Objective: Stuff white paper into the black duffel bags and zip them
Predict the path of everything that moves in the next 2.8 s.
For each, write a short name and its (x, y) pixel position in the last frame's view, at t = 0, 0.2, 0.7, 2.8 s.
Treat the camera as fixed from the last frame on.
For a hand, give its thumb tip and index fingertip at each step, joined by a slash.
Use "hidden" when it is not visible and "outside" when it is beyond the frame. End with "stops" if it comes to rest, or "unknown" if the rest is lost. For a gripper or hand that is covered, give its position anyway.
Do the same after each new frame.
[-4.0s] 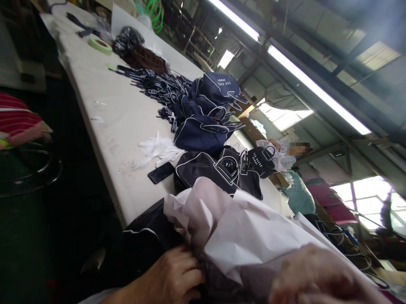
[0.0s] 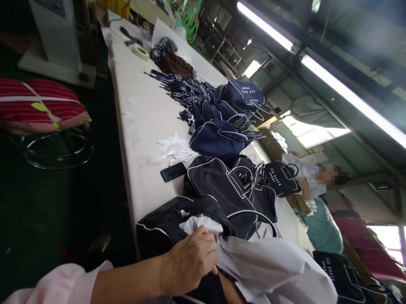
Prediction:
crumpled white paper: (241, 253) (237, 243) (246, 245) (220, 225)
black duffel bag with white piping: (178, 236) (176, 237) (186, 231) (176, 232)
left hand: (219, 263)/(211, 269) (218, 263)/(215, 268) (219, 272)/(232, 260) (218, 260)/(213, 269)
right hand: (209, 248)/(199, 244) (207, 245)/(200, 244) (208, 258)/(197, 254) (212, 221)/(204, 208)

